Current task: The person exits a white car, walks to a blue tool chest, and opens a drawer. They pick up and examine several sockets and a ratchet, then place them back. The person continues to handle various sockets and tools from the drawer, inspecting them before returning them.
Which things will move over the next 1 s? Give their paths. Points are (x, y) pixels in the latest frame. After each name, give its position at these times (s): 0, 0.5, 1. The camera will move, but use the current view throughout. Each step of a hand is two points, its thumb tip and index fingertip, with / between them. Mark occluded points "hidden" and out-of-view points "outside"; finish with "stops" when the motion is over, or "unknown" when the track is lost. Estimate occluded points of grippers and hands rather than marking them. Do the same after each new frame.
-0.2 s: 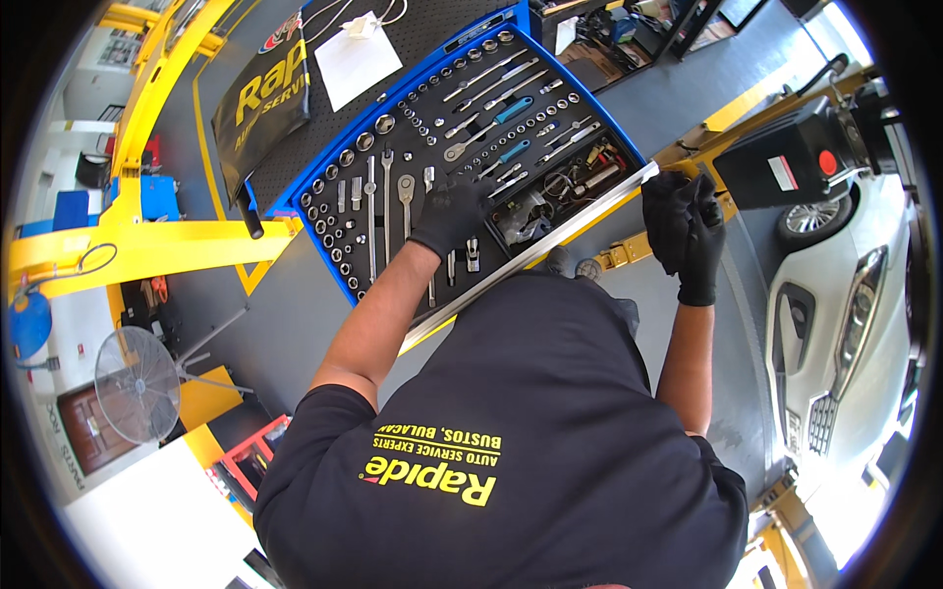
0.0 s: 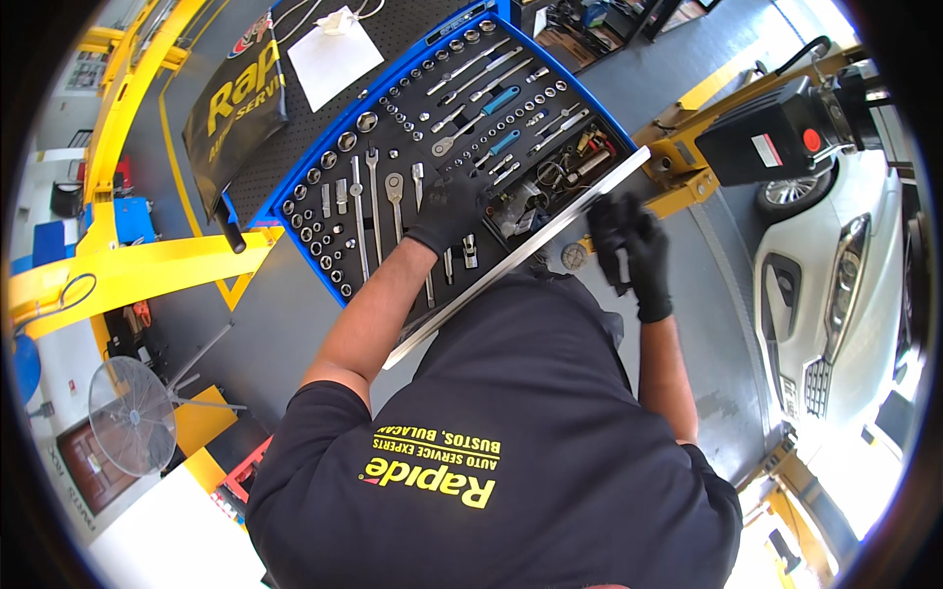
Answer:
black cloth rag: (607, 236) (507, 224) (676, 346)
tool chest drawer with sockets: (446, 159) (466, 137) (528, 92)
left hand: (487, 195)/(490, 181) (506, 222)/(496, 213) (667, 324)/(681, 288)
right hand: (624, 226)/(623, 211) (497, 186)/(490, 172) (687, 353)/(692, 343)

